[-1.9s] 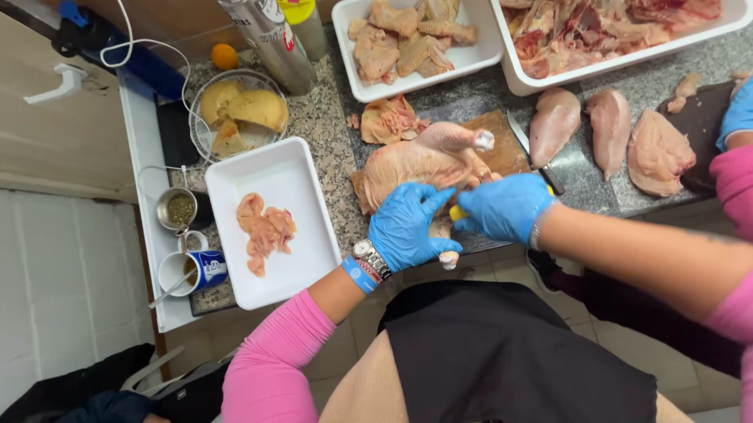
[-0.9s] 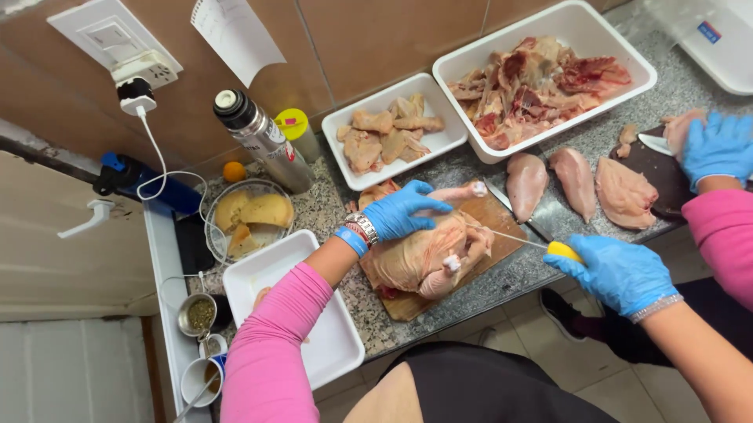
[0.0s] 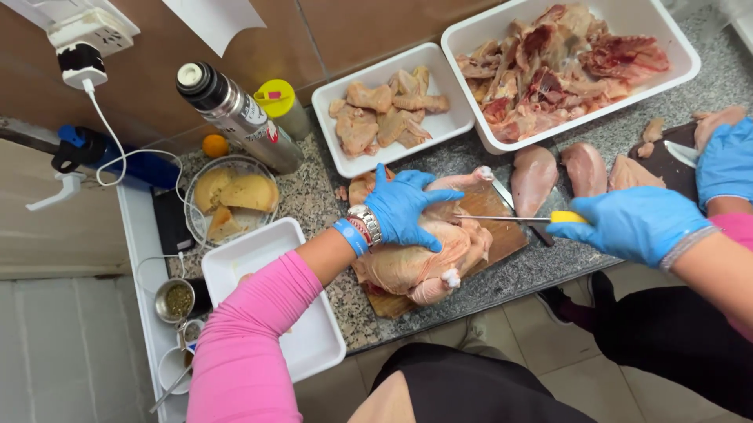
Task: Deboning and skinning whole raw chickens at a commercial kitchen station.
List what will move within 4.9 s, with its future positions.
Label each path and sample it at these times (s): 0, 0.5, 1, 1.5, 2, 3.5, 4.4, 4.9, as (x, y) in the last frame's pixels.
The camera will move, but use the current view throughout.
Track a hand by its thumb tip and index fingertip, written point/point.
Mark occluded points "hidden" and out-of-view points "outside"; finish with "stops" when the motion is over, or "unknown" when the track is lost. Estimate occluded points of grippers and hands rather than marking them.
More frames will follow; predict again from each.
yellow-handled knife: (541, 219) (474, 214) (511, 147) (468, 200) (463, 200) (463, 200) (476, 252) (463, 218)
raw chicken body: (418, 247) (420, 251) (418, 269) (399, 280) (398, 286) (438, 258) (440, 253) (436, 270)
pair of chicken leg quarters: hidden hidden hidden hidden hidden (367, 235) (428, 174) (433, 205)
left hand: (436, 256)/(459, 195) (433, 264)/(470, 194) (444, 315)/(446, 310) (379, 300)/(341, 281) (420, 302)/(359, 286) (393, 269)/(369, 245) (401, 198)/(408, 196) (405, 233)/(414, 233)
right hand: (558, 230)/(587, 222) (491, 230)/(488, 225) (551, 194)/(543, 178) (477, 240)/(499, 225) (419, 300)/(405, 232) (495, 234)/(490, 225) (507, 320)/(528, 308) (464, 269)/(480, 260)

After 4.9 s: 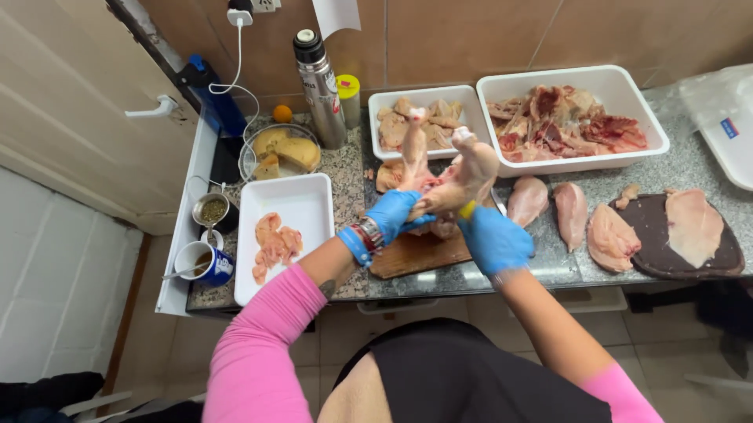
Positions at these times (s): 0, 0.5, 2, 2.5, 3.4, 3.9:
yellow-handled knife: (466, 210) (485, 220) (454, 175) (507, 212) (490, 226) (461, 263)
raw chicken body: (438, 217) (436, 211) (409, 174) (414, 180) stops
pair of chicken leg quarters: (447, 176) (404, 154) (427, 239) (430, 229) (432, 218) (428, 220)
left hand: (420, 193)/(426, 196) (380, 178)/(391, 168) (403, 257)/(401, 263) (461, 227)/(445, 216) (443, 228)/(447, 220) (442, 213)/(435, 208)
right hand: (461, 220)/(474, 221) (489, 249)/(510, 236) (440, 185)/(439, 187) (499, 225)/(499, 222) (486, 232)/(510, 225) (451, 245)/(449, 266)

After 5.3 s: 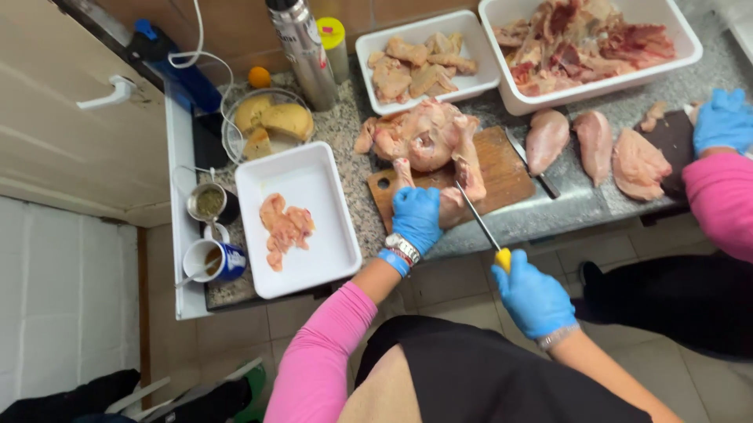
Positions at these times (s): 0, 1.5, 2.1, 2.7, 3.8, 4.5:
yellow-handled knife: (493, 242) (463, 225) (498, 259) (540, 275) outside outside
pair of chicken leg quarters: (445, 197) (451, 201) (467, 190) (500, 206) outside outside
left hand: (436, 210)/(437, 198) (434, 209)/(420, 203) (499, 189)/(465, 163) (520, 200)/(513, 205) outside outside
right hand: (495, 270)/(516, 266) (464, 240)/(468, 220) (496, 276)/(517, 273) (536, 293)/(553, 306) outside outside

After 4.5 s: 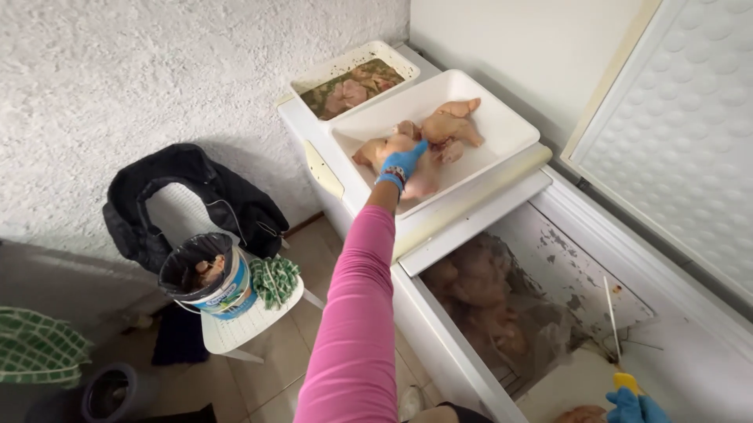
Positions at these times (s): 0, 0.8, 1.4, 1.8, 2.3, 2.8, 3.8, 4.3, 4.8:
yellow-handled knife: (620, 364) outside outside outside outside hidden hidden outside hidden
pair of chicken leg quarters: (409, 165) (401, 268) hidden hidden hidden hidden hidden hidden hidden
left hand: (428, 142)/(415, 142) outside outside unknown
right hand: (621, 381)/(614, 392) outside outside outside outside unknown

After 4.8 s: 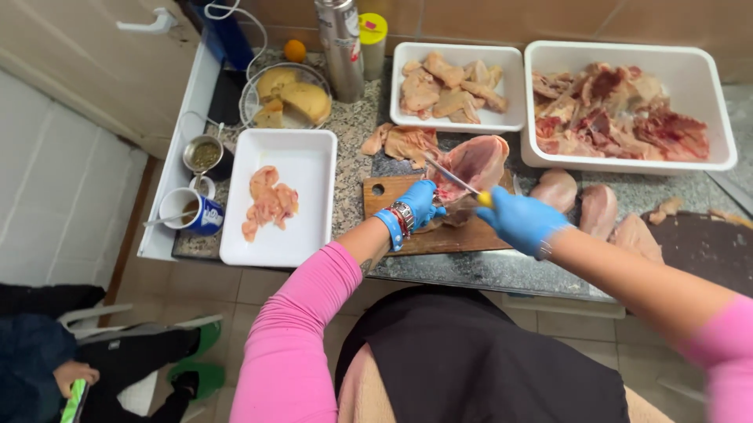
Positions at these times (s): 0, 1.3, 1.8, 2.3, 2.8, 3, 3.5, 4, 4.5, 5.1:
yellow-handled knife: (473, 192) (486, 131) (432, 152) (481, 141) (453, 170) (451, 165) (435, 161) (452, 147) (438, 230) (514, 275)
raw chicken body: (468, 174) (465, 200) (460, 183) (467, 192) (480, 188) (480, 191) (462, 181) (455, 191) (461, 192) (481, 196)
chicken backbone piece: hidden hidden hidden hidden hidden hidden (432, 240) (409, 237) (412, 237) (475, 151)
left hand: (433, 184)/(437, 193) (490, 185)/(490, 178) (444, 204)/(441, 202) (458, 228)/(433, 207) (446, 196)/(445, 199) (447, 202)/(442, 207) (448, 248)/(445, 247) (406, 264)/(400, 249) (402, 244)/(395, 235) (484, 150)/(467, 148)
right hand: (478, 215)/(497, 205) (491, 163)/(504, 148) (453, 178)/(453, 167) (470, 190)/(474, 168) (461, 186)/(461, 172) (457, 190)/(464, 175) (450, 187)/(450, 175) (447, 187)/(462, 156) (447, 253)/(461, 252) (521, 295)/(538, 286)

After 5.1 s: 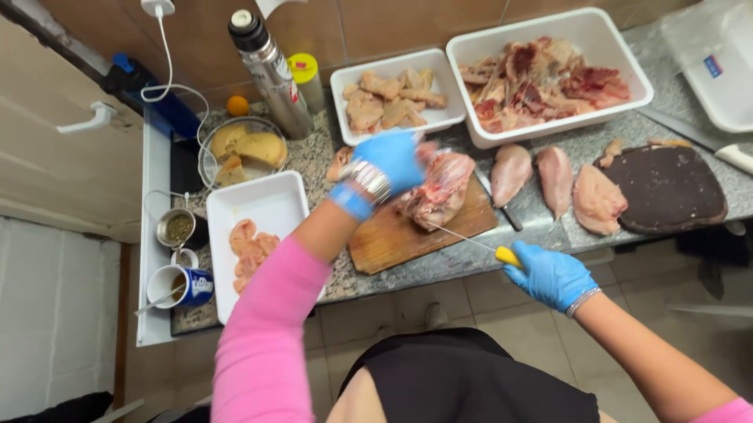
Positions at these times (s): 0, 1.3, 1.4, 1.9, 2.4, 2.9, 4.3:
yellow-handled knife: (494, 251) (439, 162) (460, 163) (590, 67) (595, 44) (589, 57) (556, 49)
raw chicken body: (440, 190) (411, 221) (415, 220) (410, 227) (410, 229) (407, 230) (406, 224)
red chicken carcass scrap: (598, 86) (598, 86) (598, 86) (598, 84) (589, 77) (583, 85) (544, 67)
left hand: (429, 150)/(414, 152) (430, 209)/(415, 204) (431, 220)/(415, 212) (404, 231)/(403, 228) (405, 236)/(396, 225) (401, 237)/(396, 232) (406, 225)/(408, 231)
right hand: (506, 268)/(518, 255) (439, 186)/(437, 180) (458, 189)/(465, 182) (601, 92)/(608, 84) (609, 60)/(616, 48) (584, 74)/(596, 66) (543, 63)/(561, 67)

